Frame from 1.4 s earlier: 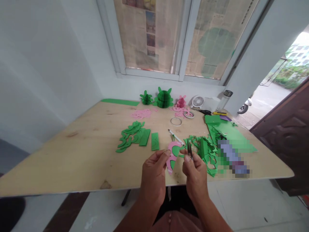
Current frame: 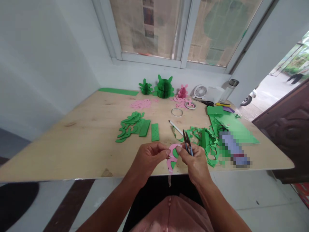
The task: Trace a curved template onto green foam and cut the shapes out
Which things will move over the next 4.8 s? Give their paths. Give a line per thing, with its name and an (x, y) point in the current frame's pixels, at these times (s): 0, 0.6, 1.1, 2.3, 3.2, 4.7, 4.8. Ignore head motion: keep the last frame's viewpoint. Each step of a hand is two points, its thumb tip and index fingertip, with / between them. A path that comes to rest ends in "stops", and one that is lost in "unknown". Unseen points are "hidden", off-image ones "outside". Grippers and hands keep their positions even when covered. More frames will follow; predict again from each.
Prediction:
pink curved template with green foam: (172, 157) (168, 151) (168, 156) (172, 154) (172, 147) (173, 143) (172, 142)
small thread snips: (188, 144) (178, 155) (176, 156) (176, 161) hidden hidden hidden
left hand: (173, 152)/(172, 156) (167, 146)/(166, 147) (167, 148)/(165, 151) (170, 149)/(170, 150) (169, 143)/(168, 144) (171, 139)/(170, 141) (170, 139)/(169, 141)
right hand: (176, 147)/(179, 154) (180, 158)/(176, 168) (179, 158)/(183, 171) (175, 157)/(168, 166) (174, 151)/(170, 163) (174, 149)/(169, 160) (173, 148)/(168, 159)

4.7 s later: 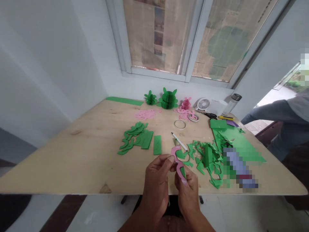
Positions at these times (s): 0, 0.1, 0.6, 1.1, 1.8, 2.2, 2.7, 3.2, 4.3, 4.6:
pink curved template with green foam: (178, 163) (177, 162) (177, 160) (177, 157) (174, 159) (174, 164) (174, 159) stops
small thread snips: hidden hidden hidden hidden (189, 149) (188, 148) (188, 144) (186, 143) stops
left hand: (176, 159)/(174, 161) (175, 158)/(174, 161) (174, 157)/(174, 159) (174, 154)/(174, 156) (173, 155)/(171, 157) (175, 158)/(174, 161) (177, 159)/(177, 165) (176, 155)/(176, 157) (173, 150)/(173, 156) (174, 150)/(174, 156)
right hand: (178, 168)/(172, 180) (178, 168)/(172, 179) (176, 167)/(169, 175) (175, 164)/(170, 172) (183, 152)/(181, 155) (179, 152)/(182, 158) (178, 148)/(181, 153) (178, 146)/(180, 153) stops

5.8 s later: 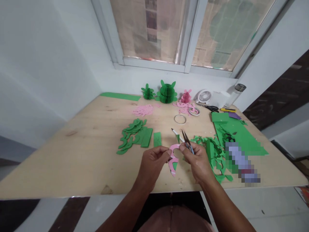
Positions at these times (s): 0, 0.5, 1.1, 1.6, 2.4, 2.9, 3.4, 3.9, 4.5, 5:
small thread snips: (188, 142) (188, 142) (188, 141) (189, 141) (190, 142) (189, 142) (183, 153) (183, 155) (181, 156) (181, 158)
left hand: (173, 152)/(174, 156) (172, 150)/(173, 155) (172, 150)/(172, 155) (171, 155)/(173, 159) (171, 161)/(172, 168) (170, 161)/(171, 169) (170, 160)/(171, 166) (170, 158)/(170, 160) (170, 159)/(168, 164) (170, 160)/(168, 165)
right hand: (179, 147)/(180, 152) (178, 147)/(181, 150) (177, 147)/(181, 151) (180, 145)/(182, 150) (180, 145)/(182, 151) (181, 147)/(180, 149) (175, 158)/(175, 162) (174, 160)/(175, 167) (172, 162)/(175, 169) (172, 162)/(174, 169)

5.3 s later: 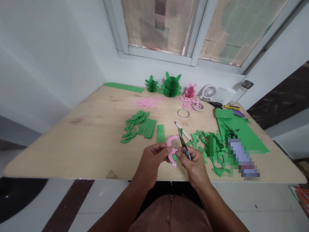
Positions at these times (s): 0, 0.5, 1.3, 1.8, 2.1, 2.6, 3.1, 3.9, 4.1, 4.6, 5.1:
pink curved template with green foam: (172, 150) (174, 150) (173, 146) (178, 145) (180, 144) (182, 146) (182, 149) (181, 151) (181, 151) (182, 152) (178, 152)
small thread snips: (185, 148) (186, 149) (184, 152) (184, 152) (185, 151) (187, 154) (188, 156) (186, 159) (186, 157) (188, 159) (197, 158)
left hand: (175, 149)/(173, 153) (174, 155)/(175, 156) (173, 150)/(172, 153) (177, 149)/(176, 150) (179, 149)/(177, 150) (182, 151)/(179, 152) (182, 154)/(179, 155) (180, 156)/(177, 158) (181, 156)/(178, 157) (182, 157)/(178, 158) (179, 159)/(176, 161)
right hand: (176, 152)/(178, 159) (177, 152)/(179, 159) (189, 154)/(184, 164) (188, 154)/(183, 166) (189, 153)/(185, 165) (192, 155)/(186, 166) (192, 158)/(187, 170) (191, 162)/(186, 173) (191, 160)/(188, 172) (192, 162)/(189, 173) (202, 164)/(192, 170)

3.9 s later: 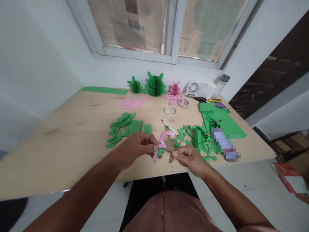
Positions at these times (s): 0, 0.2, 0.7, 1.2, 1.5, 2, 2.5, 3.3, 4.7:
pink curved template with green foam: (162, 145) (162, 144) (162, 145) (160, 147) (162, 148) (160, 148) (161, 150) (154, 146) (159, 145)
small thread snips: (169, 151) (169, 150) (170, 151) (180, 149) (176, 155) (172, 152) (172, 153) (166, 157) (167, 157)
left hand: (161, 149)/(159, 152) (162, 149)/(159, 151) (162, 150)/(159, 152) (161, 152)/(159, 154) (163, 156)/(160, 157) (162, 156)/(162, 158) (162, 159)/(162, 157) (156, 152)/(155, 153) (161, 149)/(161, 152)
right hand: (172, 153)/(170, 164) (172, 152)/(172, 163) (172, 153)/(173, 164) (183, 153)/(176, 161) (168, 159)/(167, 159) (161, 159)/(165, 163) (162, 160)/(167, 165) (170, 161)/(165, 170) (170, 159)/(165, 169)

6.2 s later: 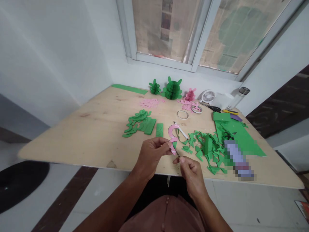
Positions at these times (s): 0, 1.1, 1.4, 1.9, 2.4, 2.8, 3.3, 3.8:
pink curved template with green foam: (173, 139) (173, 136) (173, 136) (171, 136) (170, 135) (170, 136) (168, 135) (168, 145)
left hand: (174, 144)/(173, 147) (174, 143)/(172, 144) (174, 143)/(171, 144) (172, 143)/(172, 143) (171, 143)/(170, 143) (171, 143)/(170, 143) (169, 142)/(167, 142) (168, 149)/(165, 151)
right hand: (180, 158)/(173, 166) (178, 154)/(170, 162) (178, 153)/(170, 161) (177, 154)/(169, 159) (176, 154)/(169, 162) (175, 154)/(169, 161) (176, 159)/(169, 163) (183, 156)/(177, 167)

